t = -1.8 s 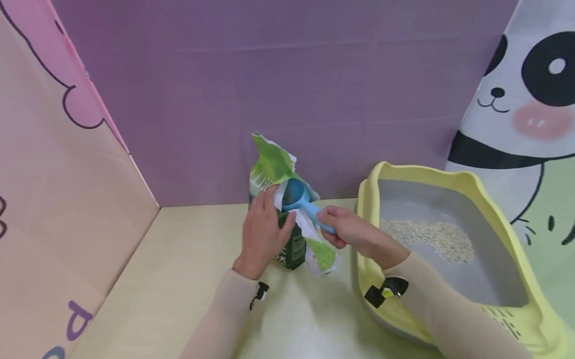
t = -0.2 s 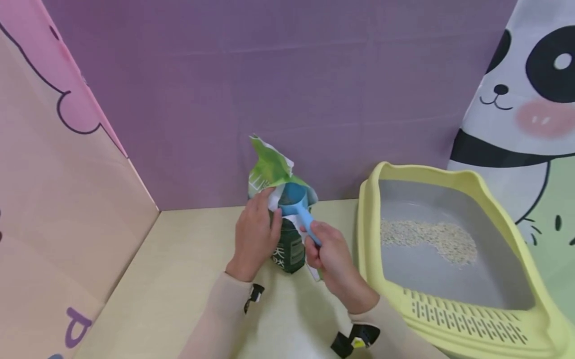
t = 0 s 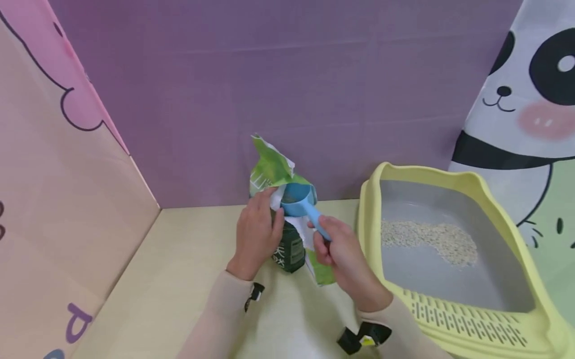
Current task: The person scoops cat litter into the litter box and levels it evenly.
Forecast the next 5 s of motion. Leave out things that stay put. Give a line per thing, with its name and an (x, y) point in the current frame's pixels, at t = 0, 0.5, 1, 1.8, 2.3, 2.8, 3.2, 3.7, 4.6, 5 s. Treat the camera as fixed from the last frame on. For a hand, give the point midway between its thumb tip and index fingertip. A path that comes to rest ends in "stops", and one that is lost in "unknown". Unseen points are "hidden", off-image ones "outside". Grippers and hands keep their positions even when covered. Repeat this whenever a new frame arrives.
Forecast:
blue plastic scoop: (304, 205) (316, 204) (337, 203) (416, 197) (466, 194) (462, 201) (453, 207) (439, 207) (449, 211) (455, 213)
right hand: (315, 223) (339, 215) (388, 210) unknown

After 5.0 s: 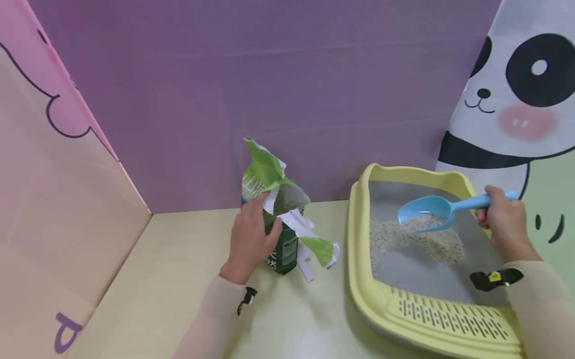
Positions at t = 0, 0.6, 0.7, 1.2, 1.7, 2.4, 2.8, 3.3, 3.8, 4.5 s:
blue plastic scoop: (440, 211) (438, 216) (438, 217) (439, 218) (430, 220) (426, 228) (436, 227) (452, 219) (460, 206) (430, 221)
right hand: (482, 195) (477, 199) (477, 199) (475, 202) (464, 206) (455, 213) (469, 212) (484, 207) (461, 208) (447, 211)

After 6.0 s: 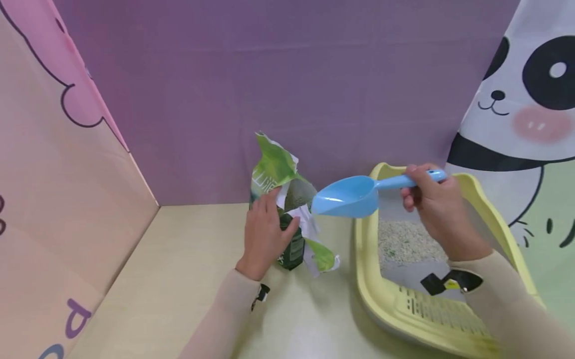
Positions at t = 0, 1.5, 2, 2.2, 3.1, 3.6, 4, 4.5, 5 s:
blue plastic scoop: (364, 192) (308, 188) (305, 189) (305, 190) (306, 195) (304, 199) (306, 194) (313, 193) (314, 193)
right hand: (408, 172) (320, 162) (313, 163) (311, 164) (311, 186) (311, 195) (321, 188) (338, 180) (343, 181)

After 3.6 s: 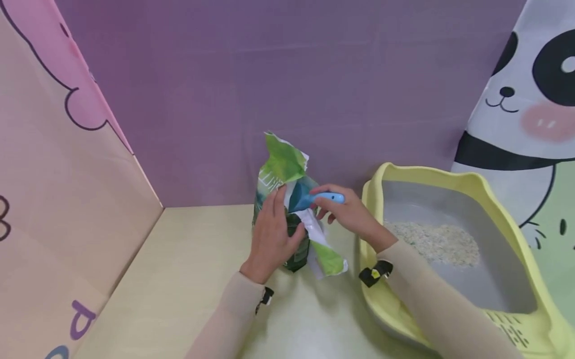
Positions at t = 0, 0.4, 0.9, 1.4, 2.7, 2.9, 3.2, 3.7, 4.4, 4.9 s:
blue plastic scoop: (306, 200) (308, 196) (316, 194) (317, 195) (327, 195) (329, 194) (330, 195) (331, 197) (334, 199) (336, 199)
right hand: (313, 196) (324, 189) (341, 181) (347, 182) (364, 185) (366, 185) (368, 185) (372, 190) (376, 193) (379, 194)

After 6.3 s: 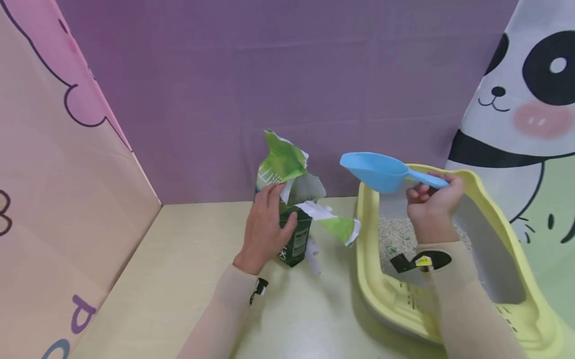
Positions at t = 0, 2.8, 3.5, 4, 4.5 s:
blue plastic scoop: (388, 173) hidden (477, 217) (468, 211) (449, 184)

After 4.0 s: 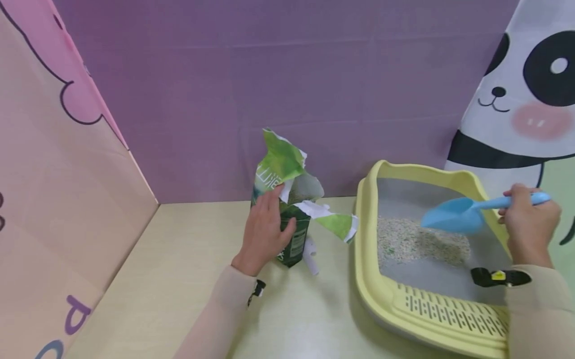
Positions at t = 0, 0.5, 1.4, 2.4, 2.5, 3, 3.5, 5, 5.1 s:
blue plastic scoop: (467, 212) (449, 185) (367, 181) (340, 216) (339, 218) (339, 231) (337, 231) (340, 222) (340, 222)
right hand: (511, 190) (495, 179) (394, 189) (344, 222) (344, 224) (333, 238) (335, 253) (306, 187) (307, 184)

